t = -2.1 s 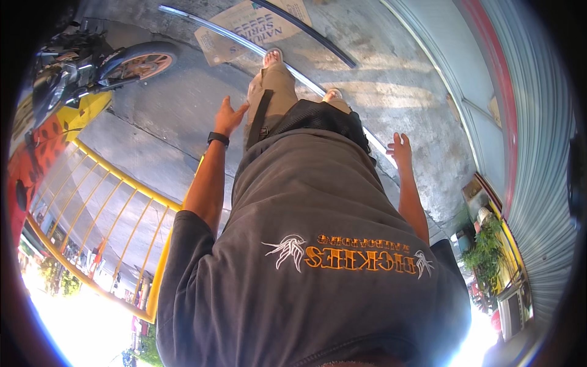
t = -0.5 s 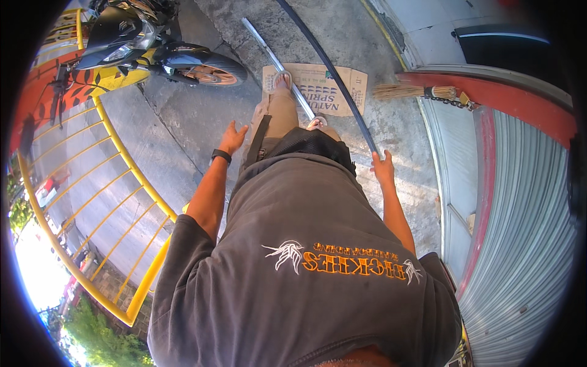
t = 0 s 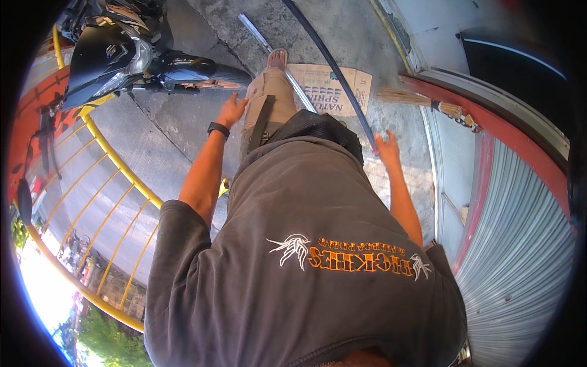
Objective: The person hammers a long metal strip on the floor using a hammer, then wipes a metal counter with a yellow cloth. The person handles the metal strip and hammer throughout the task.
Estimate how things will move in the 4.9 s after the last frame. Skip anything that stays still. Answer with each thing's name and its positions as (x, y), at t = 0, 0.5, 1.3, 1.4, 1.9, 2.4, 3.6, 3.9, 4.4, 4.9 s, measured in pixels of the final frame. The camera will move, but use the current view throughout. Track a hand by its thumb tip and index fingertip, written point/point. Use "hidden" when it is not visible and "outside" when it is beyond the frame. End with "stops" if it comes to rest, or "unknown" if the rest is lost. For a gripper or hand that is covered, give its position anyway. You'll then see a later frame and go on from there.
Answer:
long silver metal strip: (307, 103) (307, 103) (307, 103) (307, 103) (307, 103) (307, 103) (302, 133) (296, 129) (318, 159) (372, 181)
left hand: (246, 99)/(234, 94) (234, 139)/(234, 136) (269, 120)/(265, 108) (270, 125)/(266, 113) (258, 181)/(251, 163) (266, 179)/(261, 163) (269, 167)/(273, 151) (272, 163)/(274, 146) (267, 147)/(263, 134) outside/(501, 208)
right hand: (374, 136)/(388, 132) (356, 170)/(368, 169) (327, 219)/(332, 220) (326, 218)/(333, 219) (329, 230)/(334, 228) (317, 229)/(324, 226) (308, 145)/(310, 140) (301, 139)/(306, 135) (324, 179)/(329, 168) (368, 236)/(380, 225)

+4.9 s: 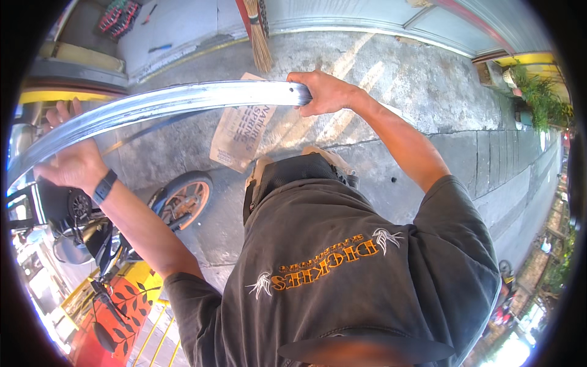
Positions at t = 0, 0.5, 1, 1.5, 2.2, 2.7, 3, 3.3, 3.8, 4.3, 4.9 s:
long silver metal strip: (261, 93) (282, 57) (252, 84) (221, 103) (208, 130) (250, 50) outside outside (229, 16) (163, 47) (209, 96)
right hand: (302, 108)/(290, 91) (306, 81)/(310, 52) (282, 103)/(277, 63) (246, 122)/(244, 71) (230, 145)/(221, 101) (312, 91)/(329, 62) (333, 53)/(337, 34) (334, 34)/(330, 35) (318, 52)/(326, 50) (336, 52)/(348, 36) (328, 91)/(326, 68)

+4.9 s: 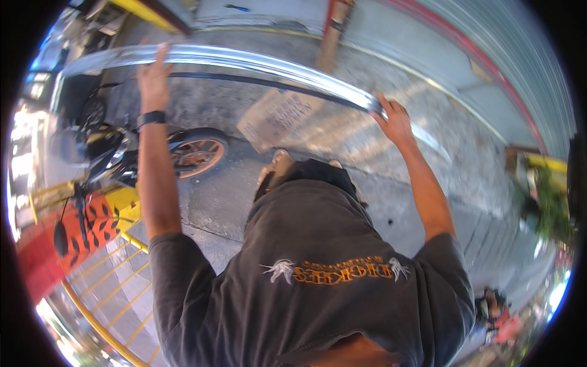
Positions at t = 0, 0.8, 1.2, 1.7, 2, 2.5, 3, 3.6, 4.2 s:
long silver metal strip: (280, 68) (213, 83) stops
left hand: (167, 44)/(155, 39) (211, 99)/(205, 102) (214, 136)/(209, 136) (217, 137)/(211, 138) (197, 122)/(189, 124) (195, 102)/(188, 106) (178, 56)/(167, 61) outside outside
right hand: (374, 114)/(381, 94) (312, 123)/(324, 107) (319, 122)/(327, 116) (285, 75)/(293, 68) (261, 45)/(270, 39) (279, 27)/(289, 24) (274, 3)/(283, 5) outside outside

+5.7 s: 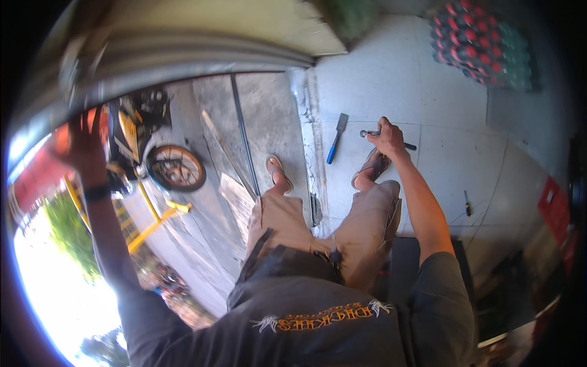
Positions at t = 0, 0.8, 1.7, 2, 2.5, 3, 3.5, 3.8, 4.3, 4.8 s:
long silver metal strip: (235, 167) (235, 167) (254, 191) (265, 176) (230, 181) (254, 166) (247, 176) (250, 168) (250, 162) (250, 162)
claw hammer with orange and black handle: (384, 139) (150, 199) (245, 108) (249, 104) (255, 97) (261, 91) (241, 113) (231, 127) (215, 148) (230, 150)
left hand: (46, 144)/(74, 106) (170, 215)/(172, 206) (261, 208)/(257, 209) (275, 205)/(272, 207) (225, 195)/(221, 193) (236, 156)/(228, 152) (238, 177)/(232, 179) (245, 175)/(240, 177) (248, 171)/(241, 177) (250, 172)/(241, 177)
right hand: (369, 137)/(380, 130) (138, 206)/(139, 201) (246, 106)/(246, 102) (265, 84)/(262, 83) (254, 90)/(256, 87) (261, 83)/(261, 79) (254, 88)/(254, 82) (250, 91)/(249, 82) (223, 145)/(225, 139) (238, 147)/(240, 141)

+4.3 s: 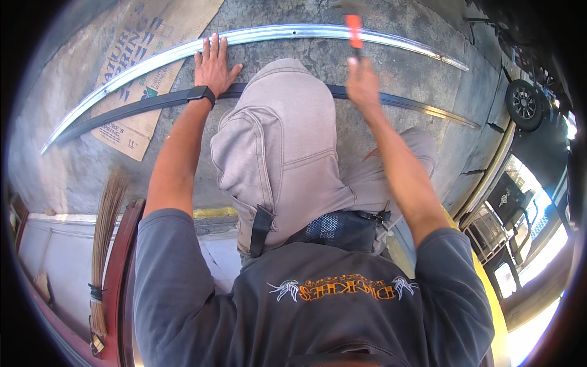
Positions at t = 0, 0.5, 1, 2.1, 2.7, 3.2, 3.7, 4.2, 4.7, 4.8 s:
long silver metal strip: (240, 36) (243, 36) (244, 31) (251, 24) (210, 36) (234, 18) (224, 17) (220, 17) (226, 16) (229, 17)
claw hammer with orange and black handle: (354, 33) (319, 47) (320, 41) (355, 40) (345, 43) (282, 28) (272, 16) (254, 15) (281, 21) (277, 23)
left hand: (239, 63)/(222, 37) (235, 64)/(221, 37) (234, 65)/(221, 35) (280, 27)/(288, 12) (159, 57)/(157, 47) (214, 25)/(211, 16) (212, 36)/(202, 21) (220, 45)/(204, 25) stops
right hand: (352, 57)/(357, 62) (319, 68)/(327, 73) (325, 65)/(333, 72) (357, 65)/(366, 71) (355, 63)/(365, 65) (297, 51)/(311, 51) (284, 34)/(296, 34) (267, 35)/(280, 34) (286, 44)/(297, 43) (290, 43)/(302, 43)

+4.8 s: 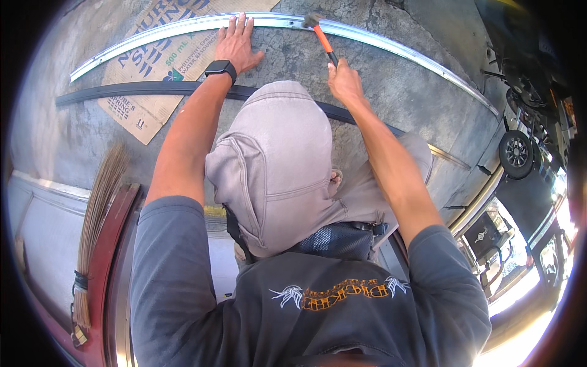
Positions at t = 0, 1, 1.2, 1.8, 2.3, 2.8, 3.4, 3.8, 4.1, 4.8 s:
long silver metal strip: (284, 21) (268, 19) (258, 20) (261, 8) (318, 11) (288, 16) (337, 41) (438, 50) (463, 66) (395, 53)
claw hammer with orange and black handle: (324, 40) (256, 22) (250, 26) (442, 68) (445, 121) (433, 121) (443, 145) (408, 187) (410, 187) (415, 189)
left hand: (259, 48)/(251, 16) (208, 45)/(197, 22) (210, 48)/(198, 22) (228, 29)/(221, 3) (251, 9)/(258, 5) (187, 28)/(193, 17) (275, 37)/(292, 27) (405, 29)/(428, 33) (452, 61)/(468, 67) (406, 77)/(415, 74)
right hand: (331, 64)/(340, 67) (271, 44)/(282, 41) (267, 48)/(279, 47) (438, 94)/(441, 96) (438, 146)/(442, 147) (429, 146)/(429, 148) (429, 164)/(434, 160) (401, 202)/(406, 193) (401, 200)/(406, 191) (407, 204)/(411, 196)

